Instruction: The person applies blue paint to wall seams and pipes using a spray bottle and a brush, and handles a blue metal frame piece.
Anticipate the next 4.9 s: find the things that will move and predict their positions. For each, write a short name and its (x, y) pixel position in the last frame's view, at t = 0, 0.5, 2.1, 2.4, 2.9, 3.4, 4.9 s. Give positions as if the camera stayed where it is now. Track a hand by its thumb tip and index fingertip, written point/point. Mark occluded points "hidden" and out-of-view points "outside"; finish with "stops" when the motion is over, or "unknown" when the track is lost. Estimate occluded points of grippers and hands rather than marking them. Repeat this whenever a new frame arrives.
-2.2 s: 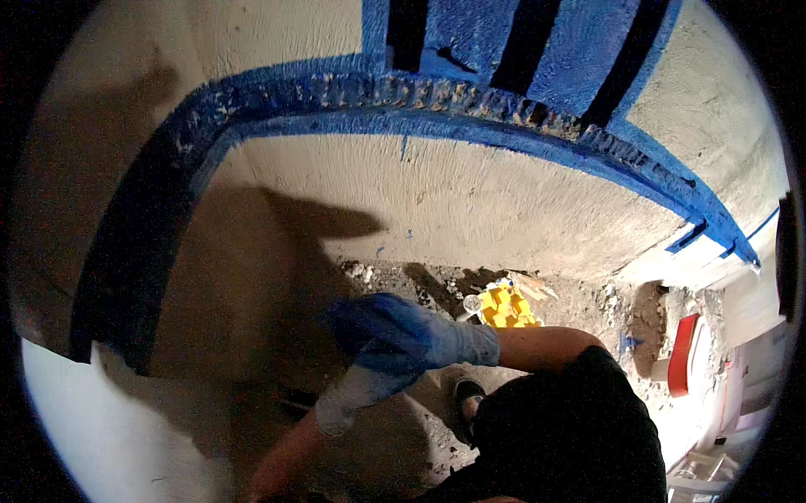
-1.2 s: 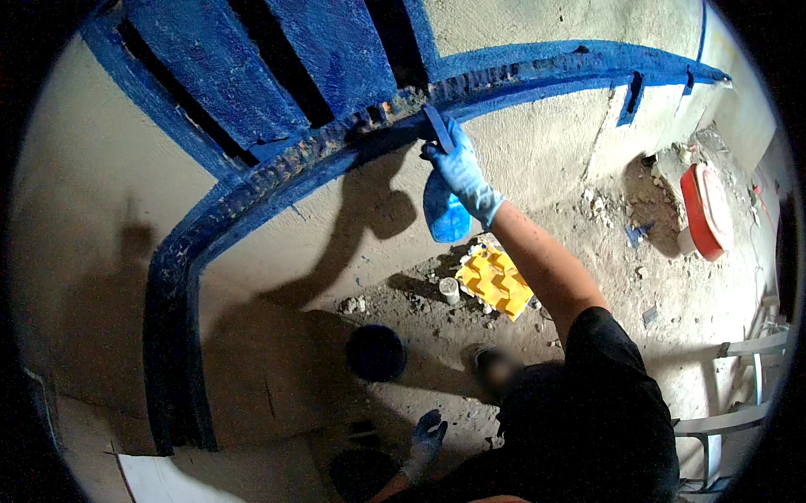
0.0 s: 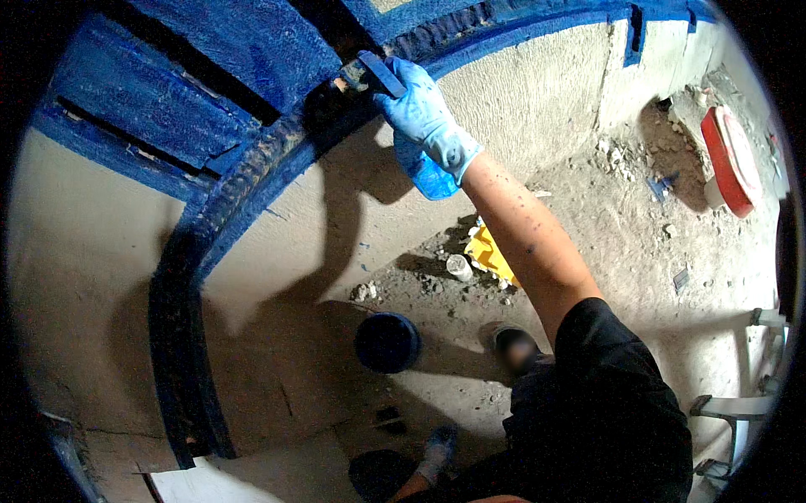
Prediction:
blue spray bottle: (422, 161) (420, 166) (437, 167) (417, 188) (400, 194) (367, 222) (290, 267)
right hand: (370, 91)/(375, 61) (372, 95)/(374, 58) (403, 92)/(406, 61) (371, 120)/(365, 86) (355, 132)/(355, 113) (307, 169)/(315, 144) (233, 228)/(223, 194)

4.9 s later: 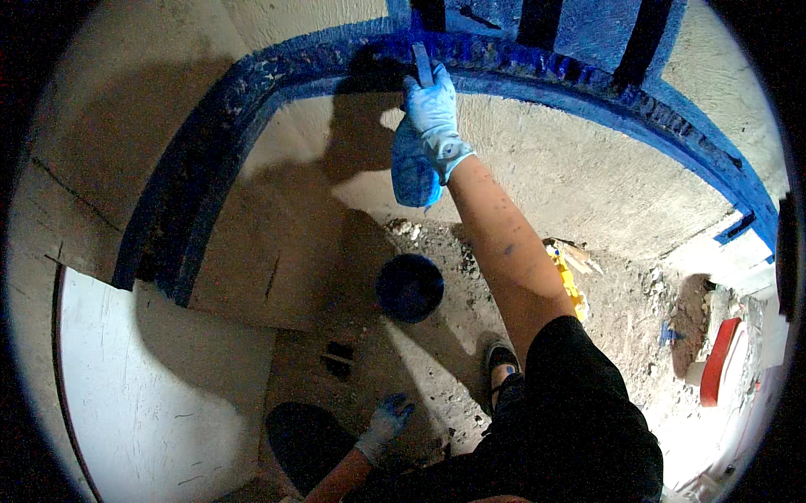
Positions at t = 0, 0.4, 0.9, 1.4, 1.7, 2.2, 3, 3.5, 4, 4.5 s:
blue spray bottle: (414, 157) (382, 160) (357, 155) (325, 147) (328, 151) (306, 177) (271, 237) (252, 273) (241, 293) (258, 262)
left hand: (410, 411)/(409, 402) (421, 407)/(419, 397) (382, 405)/(384, 381) (359, 411)/(359, 395) (348, 408)/(344, 393) (349, 409)/(347, 395) (351, 409)/(348, 391) (353, 416)/(349, 396) (352, 417)/(350, 397) (346, 410)/(339, 389)
right hand: (396, 79)/(415, 46) (353, 84)/(373, 65) (325, 87)/(337, 62) (301, 78)/(293, 63) (291, 81)/(286, 64) (263, 112)/(250, 104) (212, 182)/(198, 168) (195, 233)/(176, 215) (188, 271)/(173, 241) (205, 191)/(191, 174)

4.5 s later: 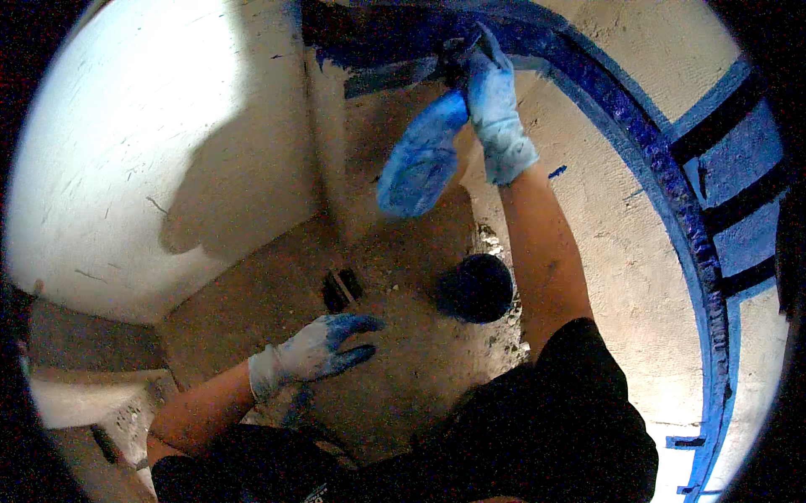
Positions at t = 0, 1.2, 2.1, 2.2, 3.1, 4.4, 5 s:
blue spray bottle: (424, 148) (295, 166) (289, 147) (281, 157) (293, 137) (210, 359) (220, 350)
left hand: (371, 356)/(376, 329) (302, 79)/(312, 52) (306, 48)/(318, 26) (311, 44)/(324, 25) (301, 41)/(323, 23) (186, 326)/(175, 306) (186, 338)/(170, 316)
right hand: (462, 50)/(462, 26) (379, 245)/(373, 175) (394, 251)/(382, 219) (397, 248)/(384, 218) (403, 246)/(390, 217) (379, 272)/(386, 268) (473, 221)/(474, 211)

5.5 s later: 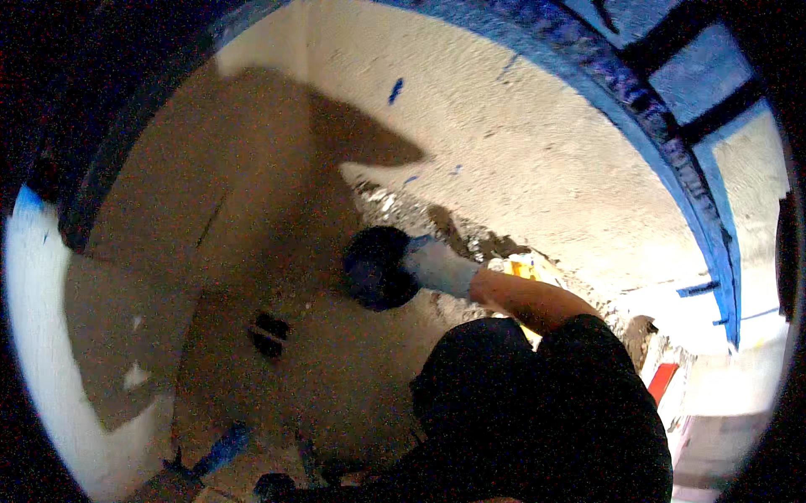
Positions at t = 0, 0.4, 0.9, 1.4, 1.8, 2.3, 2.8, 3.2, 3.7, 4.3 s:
dark bucket of blue paint: (380, 268) (374, 268) (367, 273) (280, 297) (260, 309) (264, 318) (269, 316) (272, 319) (272, 324) (277, 323)
blue paintbrush: hidden hidden hidden (263, 323) (154, 257) (113, 173) (131, 155) (167, 111) (229, 51) (92, 272)
left hand: (252, 447)/(241, 428) (333, 317)/(320, 297) (341, 295)/(334, 278) (237, 333)/(232, 309) (220, 355)/(212, 336) (232, 356)/(224, 338) (235, 351)/(231, 333) (236, 357)/(230, 344) (237, 357)/(233, 344) (239, 358)/(238, 344)
right hand: (417, 268)/(418, 266) (376, 268)/(372, 264) (375, 254)/(370, 245) (286, 303)/(274, 302) (226, 282)/(199, 275) (180, 204)/(152, 201) (193, 185)/(171, 185) (222, 147)/(204, 142) (272, 86)/(259, 77) (165, 302)/(146, 307)

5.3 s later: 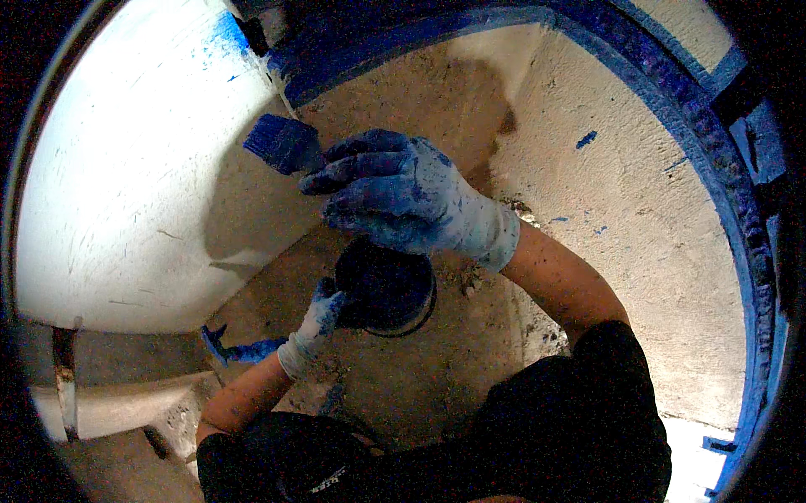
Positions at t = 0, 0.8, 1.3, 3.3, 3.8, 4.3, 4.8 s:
dark bucket of blue paint: (384, 284) (382, 284) (387, 284) (385, 285) (383, 282) (399, 293) (405, 317)
blue paintbrush: (292, 148) (437, 54) (509, 35) (513, 39) (520, 35) (538, 34) (442, 137)
left hand: (345, 290)/(350, 281) (344, 293)/(348, 283) (348, 294)/(349, 282) (349, 300)/(351, 285) (344, 294)/(347, 281) (366, 306)/(364, 290) (381, 325)/(385, 302)
right hand: (350, 214)/(341, 198) (466, 99)/(461, 87) (519, 76)/(517, 70) (532, 58)/(524, 48) (549, 58)/(545, 46) (551, 57)/(544, 49) (501, 149)/(478, 147)

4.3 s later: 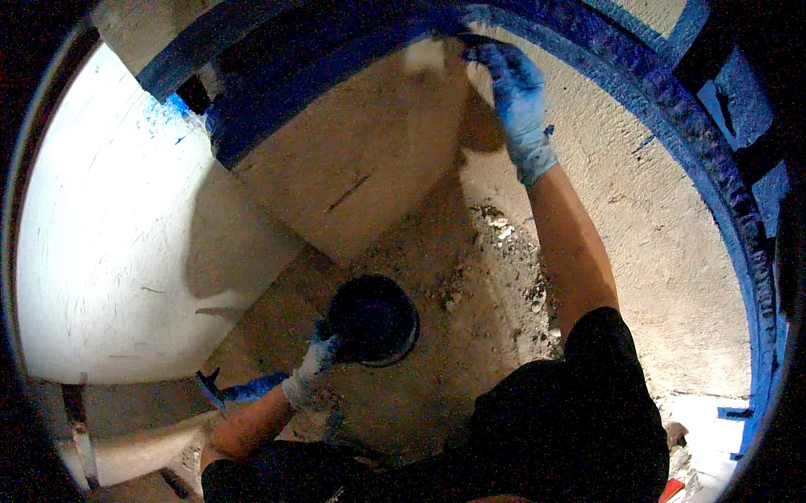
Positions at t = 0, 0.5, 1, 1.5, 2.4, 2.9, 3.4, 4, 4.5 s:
dark bucket of blue paint: (373, 319) (381, 343) stops
blue paintbrush: (463, 36) (376, 169) (371, 324) (383, 310) hidden hidden hidden hidden hidden
L-shaped blue metal frame piece: (332, 425) (332, 425) (332, 425) (332, 425) (217, 477) (191, 426) (209, 423) (205, 368) (291, 275)
left hand: (343, 337)/(340, 320) (361, 352)/(363, 329) (324, 352)/(326, 347) (329, 480)/(326, 481) (212, 486)/(206, 476) (214, 421)/(196, 415) (195, 459)/(198, 461) (164, 430)/(159, 413) (201, 361)/(207, 345)
right hand: (481, 58)/(473, 51) (434, 171)/(414, 172) (375, 326)/(372, 317) (389, 291)/(389, 293) (292, 364)/(276, 352) (251, 377)/(245, 358) (245, 318)/(231, 304) (306, 274)/(305, 262) (647, 317)/(643, 312)

